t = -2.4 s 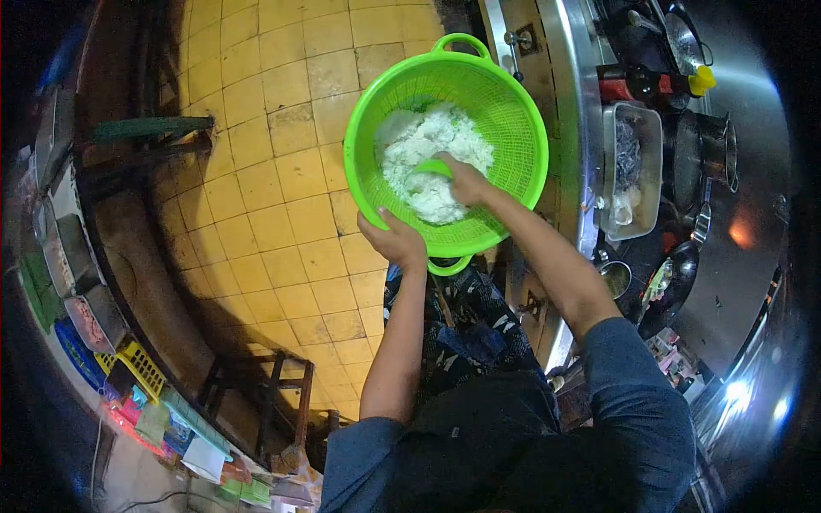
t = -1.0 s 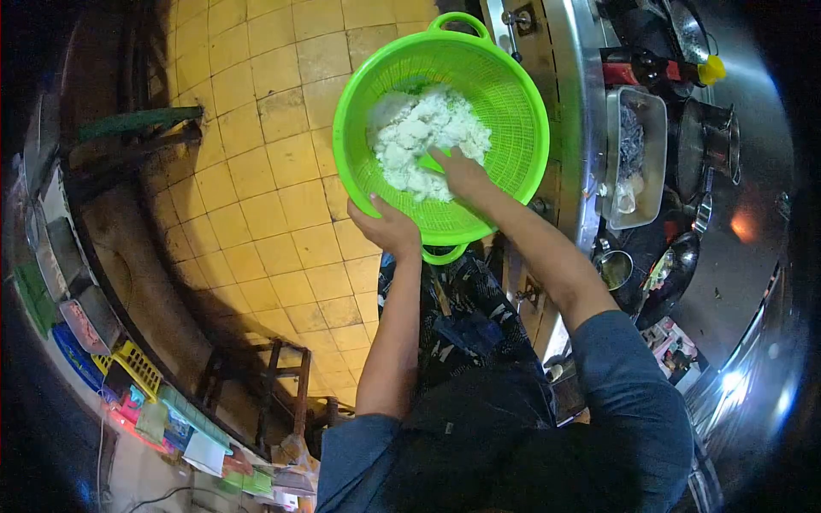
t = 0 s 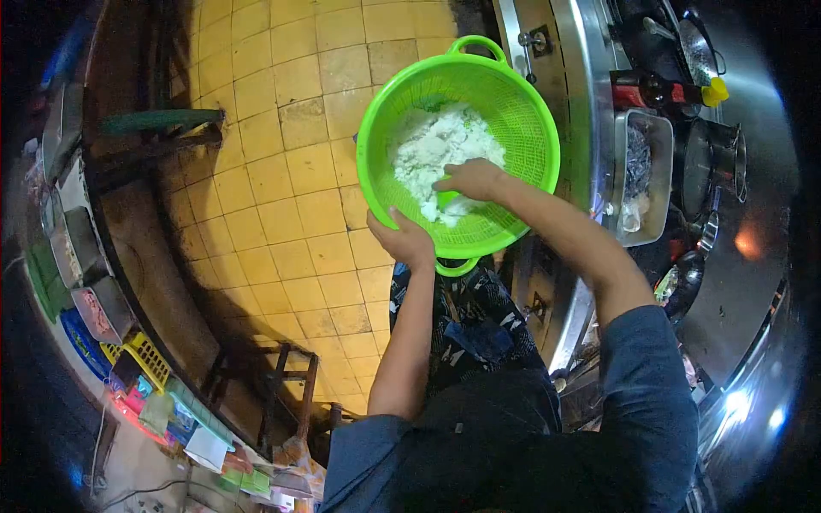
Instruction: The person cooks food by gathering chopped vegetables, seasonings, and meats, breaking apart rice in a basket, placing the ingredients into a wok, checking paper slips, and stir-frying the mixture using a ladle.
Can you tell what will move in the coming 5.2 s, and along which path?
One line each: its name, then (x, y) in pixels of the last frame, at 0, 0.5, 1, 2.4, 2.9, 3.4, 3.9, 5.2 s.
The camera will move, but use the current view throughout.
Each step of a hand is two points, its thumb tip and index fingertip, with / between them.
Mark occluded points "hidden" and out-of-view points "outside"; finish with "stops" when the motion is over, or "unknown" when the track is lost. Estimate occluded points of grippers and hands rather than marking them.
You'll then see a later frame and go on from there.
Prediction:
green plastic colander basket: (458, 155) (456, 154) (457, 156) (457, 154) (456, 154) (455, 153) (474, 147) (474, 147)
small green rice scoop: (446, 196) (402, 158) (439, 143) (419, 189) (457, 157) (420, 183) (490, 219) (686, 332)
left hand: (392, 208)/(371, 208) (392, 209)/(369, 206) (393, 209)/(372, 208) (393, 209)/(375, 206) (395, 210)/(380, 207) (393, 210)/(376, 209) (411, 239)/(392, 229) (687, 276)/(690, 284)
right hand: (459, 186)/(438, 188) (422, 179)/(409, 148) (449, 161)/(444, 129) (439, 205)/(422, 172) (469, 181)/(470, 146) (438, 198)/(426, 167) (499, 231)/(500, 187) (680, 335)/(688, 334)

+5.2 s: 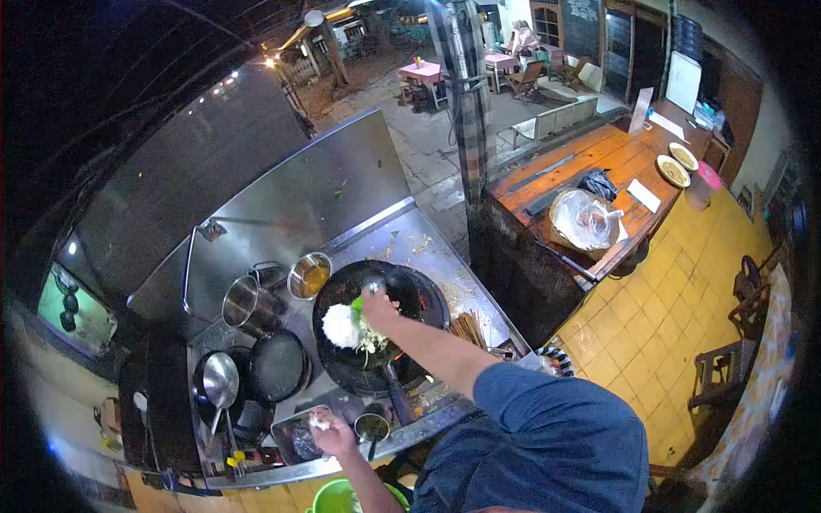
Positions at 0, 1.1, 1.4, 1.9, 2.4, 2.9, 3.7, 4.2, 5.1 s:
white notepad with blue edge: (644, 195) (644, 195) (644, 195) (644, 195) (641, 198) (654, 208) (730, 244) (737, 229) (724, 175)
left hand: (312, 424)/(312, 417) (465, 434)/(460, 435) (524, 425)/(514, 426) (644, 271)/(643, 267) (630, 201)/(621, 196) (644, 205)/(642, 199) (727, 235)/(723, 240) (734, 217)/(732, 221) (718, 166)/(717, 171)
right hand: (362, 315)/(358, 295) (516, 421)/(512, 404) (589, 411)/(585, 397) (699, 395)/(703, 392) (648, 446)/(647, 448) (705, 287)/(705, 285) (738, 251)/(737, 252) (741, 234)/(743, 236) (728, 174)/(726, 173)

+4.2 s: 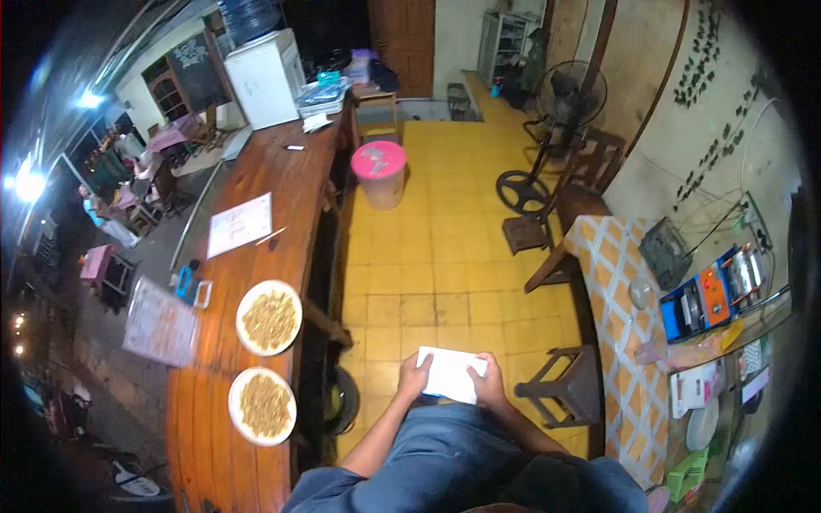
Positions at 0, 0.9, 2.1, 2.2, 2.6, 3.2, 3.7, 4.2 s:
white notepad with blue edge: (450, 373) (378, 217) (276, 177) (276, 187) (249, 189) (257, 184) stops
white paper order slip: hidden hidden (309, 168) (305, 168) (290, 164) (290, 186) (276, 192) (305, 176)
thin light-colored pen: (271, 236) (271, 236) (271, 236) (271, 236) (271, 236) (271, 236) (272, 257) (254, 199)
left hand: (431, 355)/(431, 354) (355, 216)/(361, 221) (262, 188)/(273, 189) (260, 199)/(270, 200) (251, 193)/(255, 196) (260, 199)/(259, 200) (280, 243)/(284, 249) (259, 194)/(260, 201)
right hand: (468, 366)/(475, 359) (385, 206)/(381, 203) (311, 161)/(313, 162) (307, 160)/(308, 162) (294, 154)/(294, 156) (289, 177)/(284, 179) (280, 182)/(269, 183) (308, 166)/(300, 169)

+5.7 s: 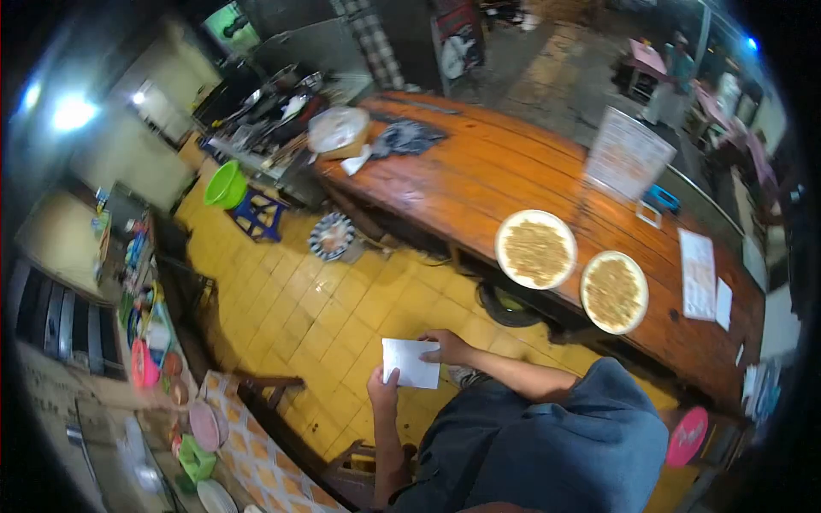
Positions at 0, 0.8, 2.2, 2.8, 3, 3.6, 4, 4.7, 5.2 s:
white paper order slip: (410, 363) (370, 198) (364, 157) (357, 164) stops
left hand: (396, 369)/(393, 365) (288, 276)/(290, 276) (383, 120)/(385, 114) (242, 215)/(244, 213) (226, 237)/(226, 233) (232, 178)/(236, 175) (255, 207)/(262, 203) (266, 251)/(275, 249) (257, 232)/(260, 232)
right hand: (421, 359)/(417, 347) (381, 214)/(389, 203) (361, 186)/(377, 172) (302, 166)/(304, 157) (262, 163)/(264, 156) (261, 161)/(263, 155) (272, 265)/(278, 265) (289, 263)/(302, 263) (285, 251)/(297, 250)

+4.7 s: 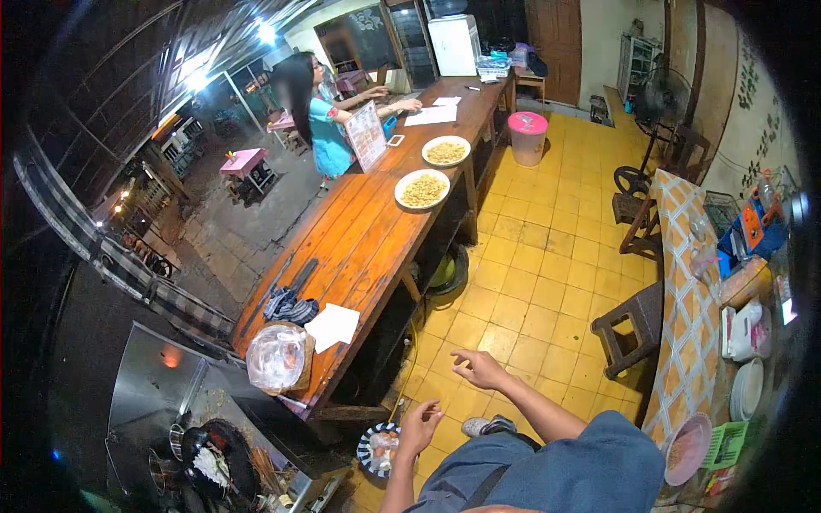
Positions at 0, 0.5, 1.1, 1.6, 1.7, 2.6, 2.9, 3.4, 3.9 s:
long-handled metal ladle: (234, 487) (234, 487) (234, 487) (234, 487) (234, 487) (205, 480) (221, 481) (214, 469) (214, 483)
left hand: (441, 414)/(437, 403) (418, 418)/(415, 419) outside outside outside outside outside outside outside
right hand: (455, 370)/(453, 355) (436, 396)/(432, 385) (355, 508)/(348, 500) (246, 493)/(240, 477) (247, 495)/(245, 480) (237, 497)/(235, 487) (246, 495)/(250, 487) (242, 486)/(245, 479) (240, 498)/(249, 493)

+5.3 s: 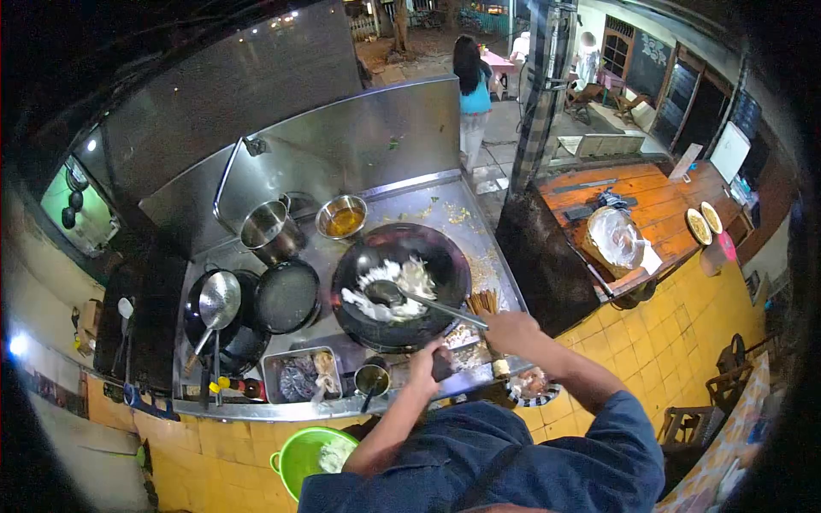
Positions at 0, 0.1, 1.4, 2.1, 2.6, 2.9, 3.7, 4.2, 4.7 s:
long-handled metal ladle: (426, 303) (427, 309) (413, 261) (394, 252) (404, 256) (398, 247) (395, 247) (395, 262) (393, 257)
left hand: (440, 340)/(440, 346) (434, 342)/(433, 351) (423, 375)/(409, 373) (509, 426)/(514, 420) (462, 408)/(466, 401) (413, 412)/(408, 402) (406, 403)/(404, 395) stops
right hand: (487, 334)/(487, 317) (503, 336)/(494, 319) (446, 259)/(439, 260) (382, 224)/(388, 231) (387, 221)/(394, 228) (386, 209)/(389, 215) (388, 189)/(388, 202) (378, 189)/(379, 201) (378, 194)/(381, 203)

